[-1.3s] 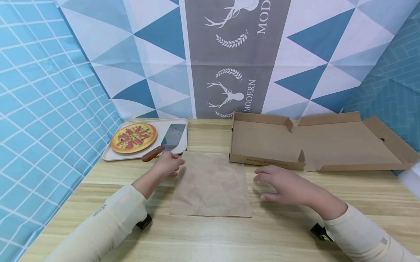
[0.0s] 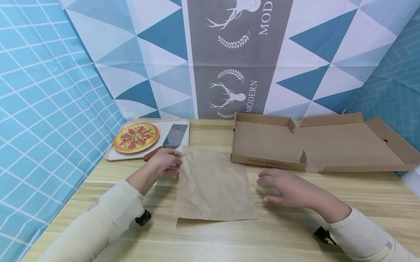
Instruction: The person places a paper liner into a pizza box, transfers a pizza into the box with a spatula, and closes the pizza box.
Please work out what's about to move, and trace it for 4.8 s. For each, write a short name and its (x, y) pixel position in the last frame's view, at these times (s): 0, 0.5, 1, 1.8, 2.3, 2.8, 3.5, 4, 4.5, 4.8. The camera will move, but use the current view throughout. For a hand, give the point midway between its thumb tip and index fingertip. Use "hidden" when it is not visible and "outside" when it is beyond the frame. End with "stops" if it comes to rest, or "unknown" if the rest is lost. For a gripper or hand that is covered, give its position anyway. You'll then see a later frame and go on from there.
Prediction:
brown paper liner: (215, 183) (206, 182) (197, 172) (213, 164) (228, 160) (243, 156) (256, 145) (267, 137) (274, 132) (268, 135)
left hand: (179, 159) (170, 153) (159, 142) (169, 135) (181, 135) (197, 133) (211, 133) (216, 137) (220, 140) (227, 138)
right hand: (259, 193) (260, 193) (260, 191) (257, 161) (262, 151) (269, 147) (285, 137) (296, 131) (303, 127) (296, 130)

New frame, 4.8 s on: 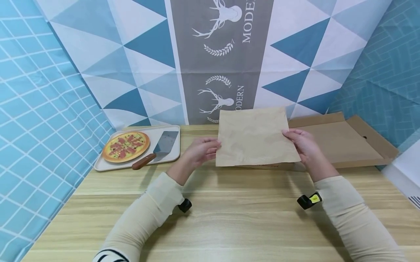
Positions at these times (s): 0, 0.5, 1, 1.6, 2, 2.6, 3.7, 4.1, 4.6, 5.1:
brown paper liner: (255, 137) (253, 139) (253, 139) (251, 133) (253, 130) (248, 124) (261, 138) (259, 141) (256, 144) (257, 144)
left hand: (216, 142) (215, 140) (217, 138) (215, 133) (219, 127) (220, 119) (234, 129) (229, 132) (225, 133) (226, 136)
right hand: (281, 131) (279, 134) (282, 135) (289, 141) (291, 150) (287, 157) stops

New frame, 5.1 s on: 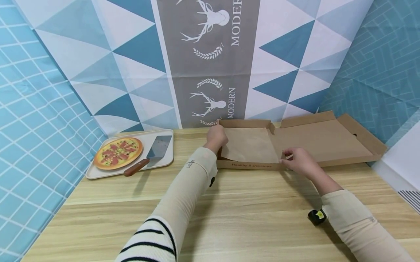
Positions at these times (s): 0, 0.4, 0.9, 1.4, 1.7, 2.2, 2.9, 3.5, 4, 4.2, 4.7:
left hand: (219, 138) (220, 138) (220, 138) (216, 137) (213, 139) (213, 143) (209, 147) (197, 153) (193, 155) (190, 159) (165, 160)

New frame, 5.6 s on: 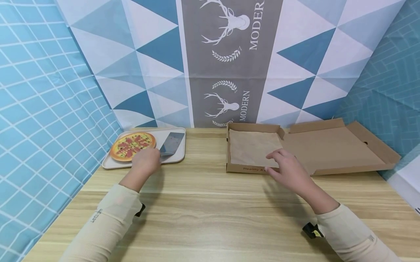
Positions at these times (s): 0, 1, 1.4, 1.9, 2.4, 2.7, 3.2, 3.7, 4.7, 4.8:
metal spatula with wooden handle: (165, 150) (166, 149) (172, 150) (184, 152) (197, 152) (206, 154) (230, 161) (239, 168) (246, 174) (245, 174)
left hand: (151, 163) (147, 159) (154, 159) (165, 159) (176, 159) (185, 160) (202, 166) (210, 172) (209, 180) (207, 182)
right hand: (264, 165) (265, 167) (264, 168) (264, 168) (262, 168) (255, 167) (229, 165) (216, 166) (214, 178) (213, 180)

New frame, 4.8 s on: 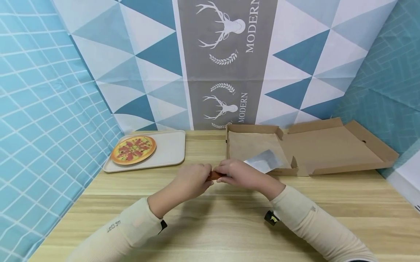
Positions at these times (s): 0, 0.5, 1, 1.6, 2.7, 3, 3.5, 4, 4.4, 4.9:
metal spatula with wooden handle: (236, 170) (221, 166) (212, 161) (190, 165) (153, 172) (145, 176) (131, 175) (125, 177) (123, 175) (119, 174)
left hand: (206, 182) (193, 181) (182, 175) (162, 177) (120, 186) (111, 191) (100, 191) (101, 188) (98, 183) (98, 184)
right hand: (212, 181) (200, 178) (193, 168) (198, 155) (188, 154) (182, 157) (177, 161) (176, 163) stops

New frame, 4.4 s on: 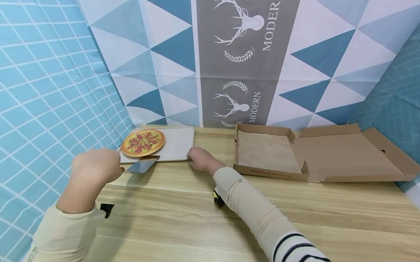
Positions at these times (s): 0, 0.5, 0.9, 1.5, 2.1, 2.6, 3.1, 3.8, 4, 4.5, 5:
metal spatula with wooden handle: (133, 169) (129, 168) (131, 165) (134, 161) (135, 159) (135, 158) (136, 157) (136, 157) (136, 157) (136, 155) (138, 153)
left hand: (109, 175) (109, 176) (111, 172) (115, 169) (116, 167) (119, 166) (121, 165) (120, 165) (120, 164) stops

